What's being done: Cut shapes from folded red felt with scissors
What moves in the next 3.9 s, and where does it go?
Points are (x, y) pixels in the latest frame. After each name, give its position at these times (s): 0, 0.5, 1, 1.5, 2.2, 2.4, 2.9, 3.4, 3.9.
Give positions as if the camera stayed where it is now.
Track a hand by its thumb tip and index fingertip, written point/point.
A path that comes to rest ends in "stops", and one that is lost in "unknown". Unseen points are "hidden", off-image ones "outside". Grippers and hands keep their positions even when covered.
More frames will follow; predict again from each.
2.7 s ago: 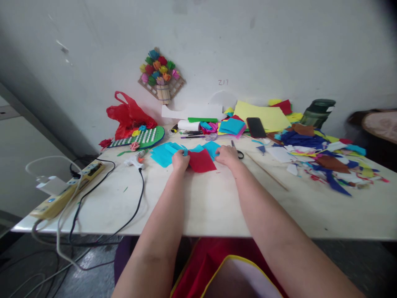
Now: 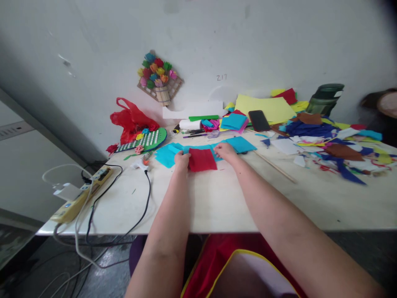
red felt square: hidden (205, 160) (205, 163) (205, 164) (208, 168) (208, 167) (209, 164) (214, 164) (211, 162)
right hand: (215, 150)/(214, 152) (213, 149)/(215, 153) (203, 158)/(201, 152) (204, 154)/(199, 148) (205, 152)/(204, 150) (205, 152)/(205, 152) (205, 147)/(206, 149) stops

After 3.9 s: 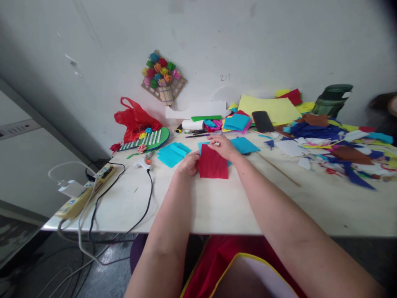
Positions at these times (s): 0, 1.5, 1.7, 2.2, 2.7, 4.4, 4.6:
left hand: (204, 160)/(207, 150) (201, 149)/(199, 152) (200, 149)/(200, 151) (198, 149)/(200, 152) (199, 148)/(201, 152) (201, 153)/(202, 152) (200, 151)/(199, 153)
right hand: (209, 145)/(210, 147) (208, 144)/(208, 145) (208, 144)/(208, 146) (206, 144)/(206, 146) (206, 144)/(205, 146) (203, 146)/(202, 148) (203, 146)/(202, 147)

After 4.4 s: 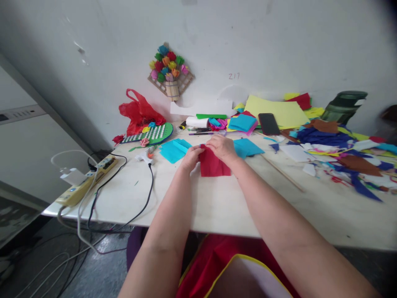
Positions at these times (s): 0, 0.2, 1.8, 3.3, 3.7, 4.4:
red felt square: (213, 163) (213, 163) (205, 159) stops
left hand: (205, 151)/(205, 150) (203, 149)/(202, 151) (194, 150)/(194, 153) (194, 146)/(195, 148) unknown
right hand: (207, 144)/(206, 146) (207, 144)/(205, 145) (216, 151)/(213, 149) (213, 154)/(214, 155) stops

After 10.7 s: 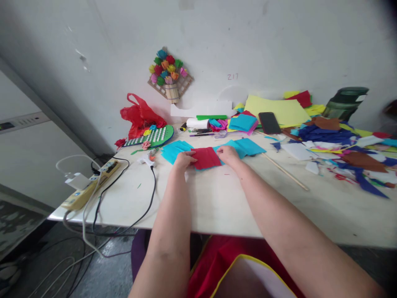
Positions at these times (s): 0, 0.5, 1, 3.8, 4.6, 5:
right hand: (219, 153)/(217, 153) (198, 163)/(199, 154) (198, 165)/(200, 155) (198, 165)/(202, 153) (200, 165)/(202, 152) (202, 164)/(205, 151)

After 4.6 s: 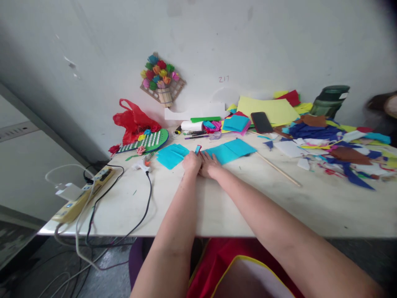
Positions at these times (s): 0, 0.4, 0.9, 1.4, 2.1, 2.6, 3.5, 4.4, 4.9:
long blue felt strip: (226, 151) (226, 151) (226, 152) (225, 151) (216, 153) (217, 153) (212, 149) stops
black-handled scissors: hidden hidden hidden hidden hidden hidden (235, 151) (231, 136) (209, 155)
left hand: (199, 153)/(196, 156) (197, 153)/(197, 156) (200, 152)/(197, 157) (199, 152)/(197, 156) (196, 150)/(195, 155) (196, 150)/(194, 155) (192, 149)/(191, 154) stops

